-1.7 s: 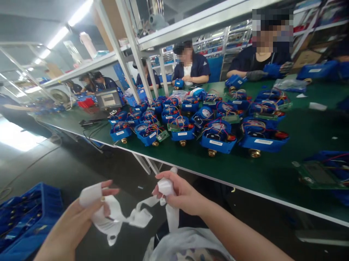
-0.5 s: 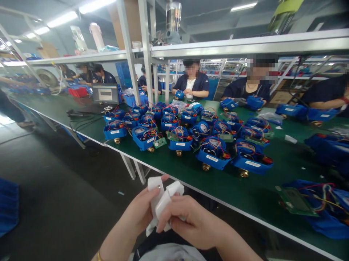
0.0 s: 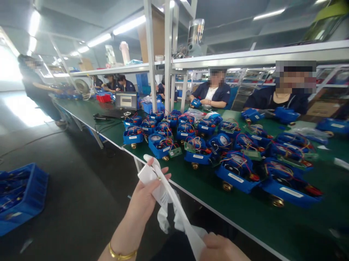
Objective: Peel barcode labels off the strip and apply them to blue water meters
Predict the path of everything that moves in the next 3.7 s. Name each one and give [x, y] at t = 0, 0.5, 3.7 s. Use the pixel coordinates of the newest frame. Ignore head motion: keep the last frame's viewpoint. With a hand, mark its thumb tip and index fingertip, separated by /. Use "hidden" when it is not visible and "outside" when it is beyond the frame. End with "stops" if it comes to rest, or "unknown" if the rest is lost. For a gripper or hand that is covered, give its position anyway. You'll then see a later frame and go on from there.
white label backing strip: [165, 194] [173, 187] [288, 203]
left hand: [162, 178]/[151, 162] [180, 179]/[172, 164] [316, 207]/[303, 201]

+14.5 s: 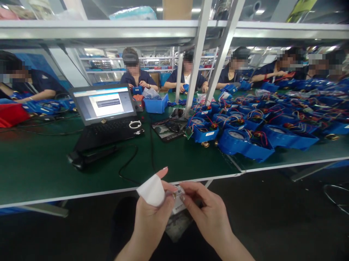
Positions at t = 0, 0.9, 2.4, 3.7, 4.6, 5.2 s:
white label backing strip: [162, 196] [164, 200] [165, 199] [168, 196] [176, 191] [212, 203]
small white barcode label: hidden [194, 202] [149, 224] [166, 239] [146, 236] [143, 240]
small white barcode label: hidden hidden hidden [160, 220] [141, 216] [148, 219]
left hand: [170, 195]/[174, 193] [169, 185]/[161, 172] [170, 187]/[160, 172] [184, 195]/[174, 177] [178, 194]/[168, 177] [186, 238]/[191, 237]
right hand: [183, 196]/[180, 191] [199, 203]/[202, 206] [184, 198]/[182, 193] [174, 209]/[171, 192] [194, 172]/[200, 181] unknown

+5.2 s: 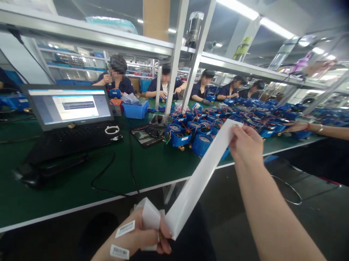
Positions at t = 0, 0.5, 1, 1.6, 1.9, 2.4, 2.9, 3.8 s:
white label backing strip: [185, 199] [194, 196] [163, 202] [147, 211] [152, 197] [156, 195] [166, 210] [153, 210]
small white barcode label: [119, 252] [121, 243] [123, 234] [129, 242] [132, 245] [138, 252] [137, 251] hidden
small white barcode label: [125, 228] [125, 221] [125, 215] [100, 230] [107, 229] [131, 235] [136, 229] [95, 239]

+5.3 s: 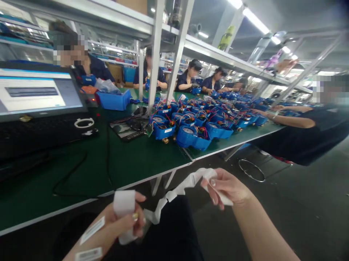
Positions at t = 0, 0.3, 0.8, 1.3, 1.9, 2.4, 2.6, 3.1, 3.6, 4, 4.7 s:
white label backing strip: [158, 207] [173, 210] [162, 219] [163, 209] [157, 210] [151, 208] [153, 211] [153, 212] [149, 219] [148, 220] [149, 210]
small white barcode label: [89, 254] [133, 235] [128, 232] [122, 230] [105, 224] [123, 221] [130, 223] [118, 230] [122, 233] [123, 228] [126, 232]
small white barcode label: [93, 230] [134, 214] [131, 212] [124, 211] [110, 207] [123, 205] [129, 206] [121, 212] [124, 215] [125, 211] [125, 214]
left hand: [132, 214]/[140, 199] [169, 209]/[167, 186] [164, 210]/[168, 206] [157, 208]/[153, 216] [142, 206]/[138, 217] [156, 197]/[149, 214] [161, 198]/[155, 213] [154, 209]/[150, 218] [155, 215]/[147, 227] [156, 209]/[145, 225] [158, 201]/[151, 216]
right hand: [211, 181]/[203, 184] [200, 221]/[196, 238] [190, 215]/[180, 224] [208, 185]/[196, 170] [249, 192]/[237, 180] [200, 191]/[194, 199] [156, 205]/[154, 201] [168, 192]/[170, 196] [160, 209]/[162, 213] [158, 208]/[159, 214] [161, 200]/[156, 199]

